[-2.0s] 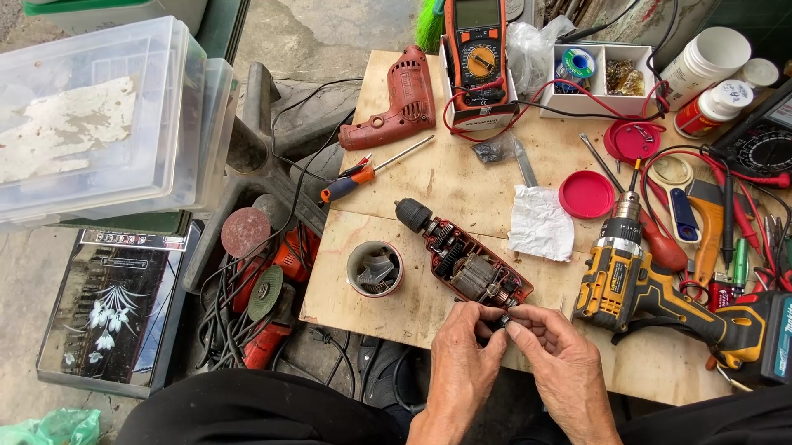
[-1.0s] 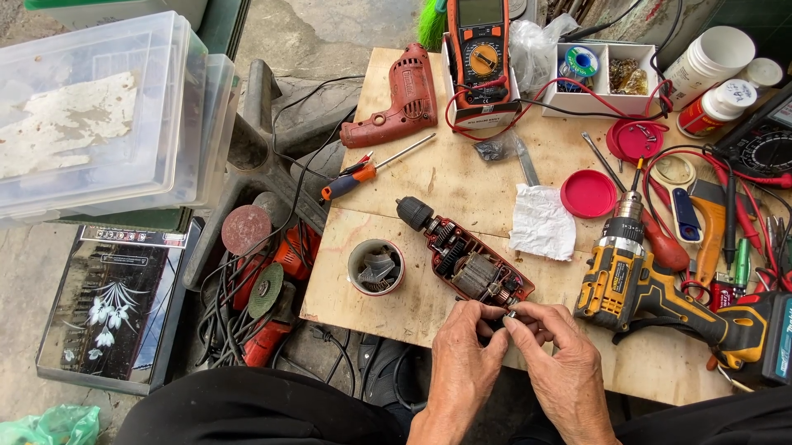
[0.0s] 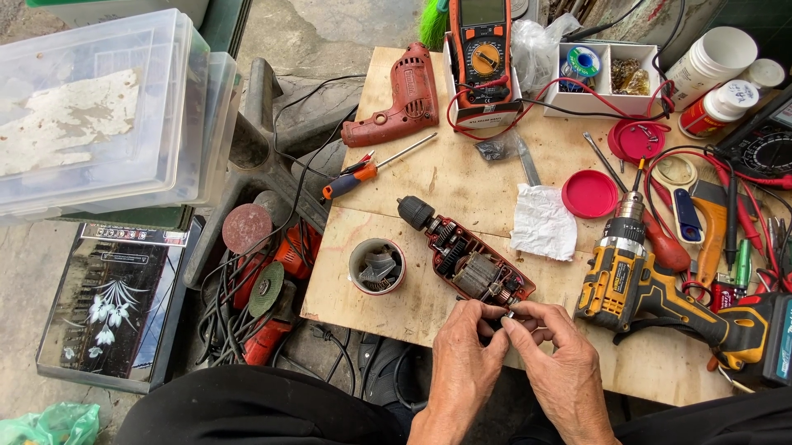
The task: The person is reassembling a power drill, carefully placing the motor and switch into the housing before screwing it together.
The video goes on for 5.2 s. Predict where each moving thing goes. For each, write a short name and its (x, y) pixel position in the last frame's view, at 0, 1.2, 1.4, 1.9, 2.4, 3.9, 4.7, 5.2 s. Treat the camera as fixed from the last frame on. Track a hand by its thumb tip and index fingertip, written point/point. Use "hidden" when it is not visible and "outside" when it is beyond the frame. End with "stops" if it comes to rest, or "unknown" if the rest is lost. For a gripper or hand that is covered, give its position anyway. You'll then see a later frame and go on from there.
small black brush holder: (504, 320) (506, 317) (507, 315) (505, 316) (502, 311) (506, 317) (522, 318) (524, 318)
left hand: (503, 328)/(502, 319) (504, 328)/(503, 313) (506, 328)/(502, 312) (506, 326)/(503, 310) (508, 322)/(502, 305) (512, 326)/(495, 318) (496, 337)/(477, 340) (497, 338)/(479, 344)
right hand: (510, 325)/(510, 311) (514, 311)/(514, 309) (516, 311)/(511, 309) (514, 315)/(506, 311) (521, 325)/(502, 300) (513, 312)/(514, 308) (533, 316)/(535, 314) (535, 318)/(541, 313)

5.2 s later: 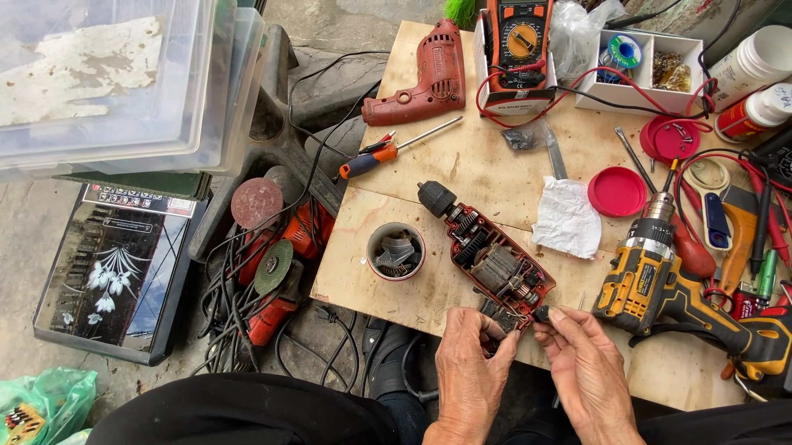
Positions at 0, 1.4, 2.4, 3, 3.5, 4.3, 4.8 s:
small black brush holder: (542, 314) (541, 312) (537, 309) (518, 308) (514, 305) (517, 306) (526, 305)
left hand: (516, 333)/(497, 338) (516, 333)/(497, 341) (518, 332)/(499, 337) (519, 322)/(514, 301) (514, 316)/(506, 308) (514, 317)/(505, 307) (522, 316)/(518, 302)
right hand: (554, 315)/(560, 310) (553, 312)/(555, 310) (548, 308)/(550, 306) (526, 305)/(525, 306) (527, 308)/(516, 298) (533, 316)/(519, 302) (538, 316)/(529, 301)

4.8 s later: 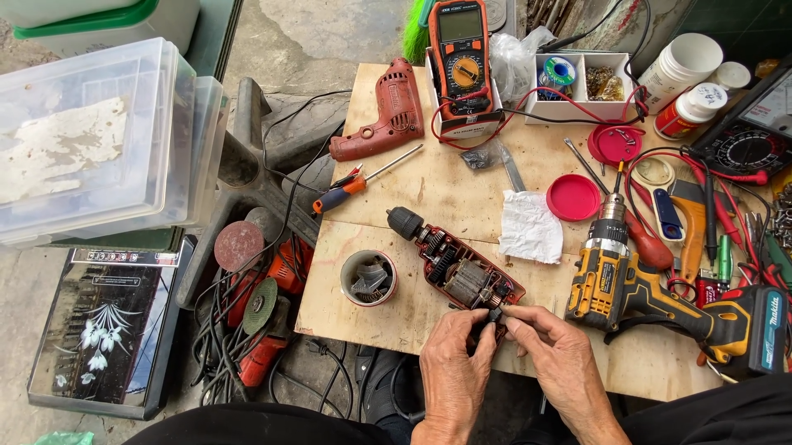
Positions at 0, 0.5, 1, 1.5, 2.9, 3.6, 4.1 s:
left hand: (491, 327)/(486, 313) (492, 327)/(494, 306) (497, 327)/(494, 312) (495, 330)/(490, 315) (496, 327)/(495, 316) (494, 324)/(493, 306) (495, 324)/(499, 302)
right hand: (508, 325)/(499, 311) (515, 320)/(505, 308) (505, 317)/(497, 307) (504, 314)/(496, 309) (496, 305)/(508, 327) (510, 328)/(495, 307) (503, 338)/(499, 302)

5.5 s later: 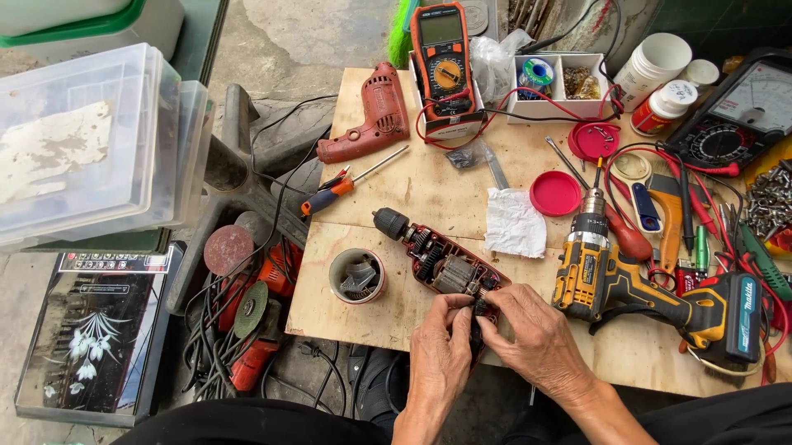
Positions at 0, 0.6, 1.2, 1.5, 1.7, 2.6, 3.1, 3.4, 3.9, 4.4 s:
left hand: (465, 311)/(472, 303) (477, 306)/(476, 303) (476, 309)/(479, 300) (480, 308)/(478, 301) (479, 310)/(476, 301) (445, 311)/(438, 304) (448, 309)/(439, 302) (456, 304)/(445, 317) stops
right hand: (482, 313)/(484, 293) (482, 316)/(481, 289) (485, 318)/(479, 293) (489, 320)/(480, 295) (484, 319)/(482, 296) (482, 315)/(489, 301) (477, 311)/(491, 312) (475, 311)/(490, 313) (474, 314)/(486, 310) (476, 315)/(484, 310)

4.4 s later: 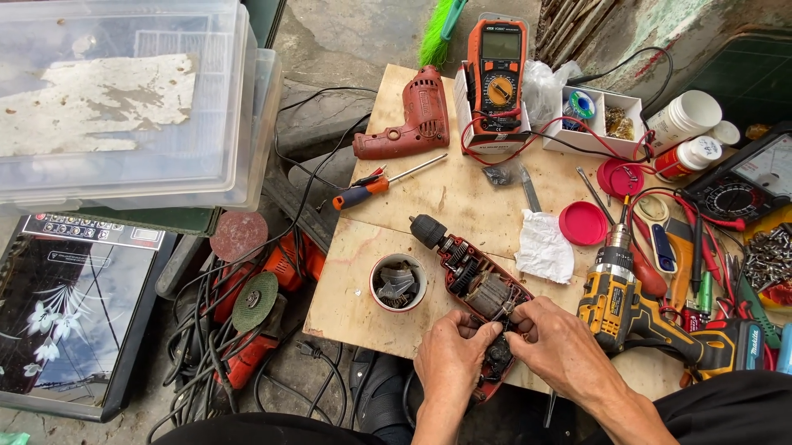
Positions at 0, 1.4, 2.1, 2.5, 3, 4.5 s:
left hand: (500, 322)/(480, 337) (495, 323)/(479, 336) (487, 330)/(480, 334) (491, 342)/(494, 323) (494, 343)/(502, 323) (504, 333)/(506, 337)

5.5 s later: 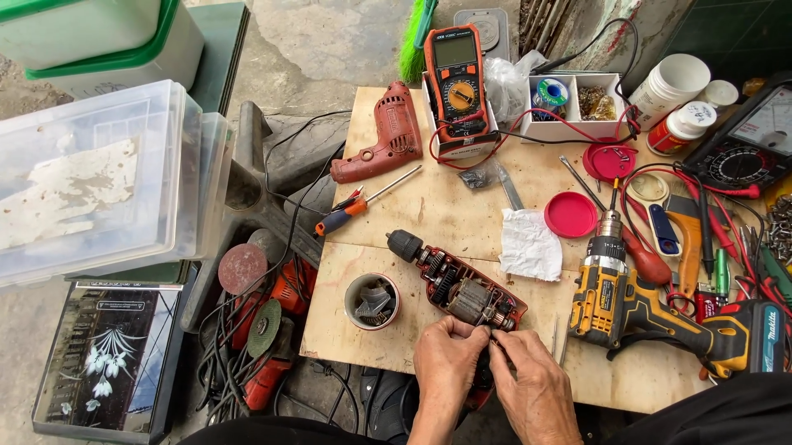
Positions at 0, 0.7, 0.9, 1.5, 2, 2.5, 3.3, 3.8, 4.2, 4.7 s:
left hand: (484, 328)/(478, 343) (485, 330)/(478, 344) (485, 330)/(478, 343) (486, 330)/(477, 345) (486, 330)/(471, 340) (483, 334)/(469, 341) (477, 346)/(475, 342) (502, 371)/(494, 359) (492, 356)/(490, 340) (493, 349)/(491, 344)
right hand: (492, 351)/(492, 332) (504, 308)/(504, 292) (506, 306)/(503, 294) (530, 326)/(532, 304) (505, 345)/(503, 348) (502, 345)/(504, 335) (514, 357)/(502, 333) (515, 360)/(503, 332) (521, 353)/(507, 335) (508, 350)/(508, 337)

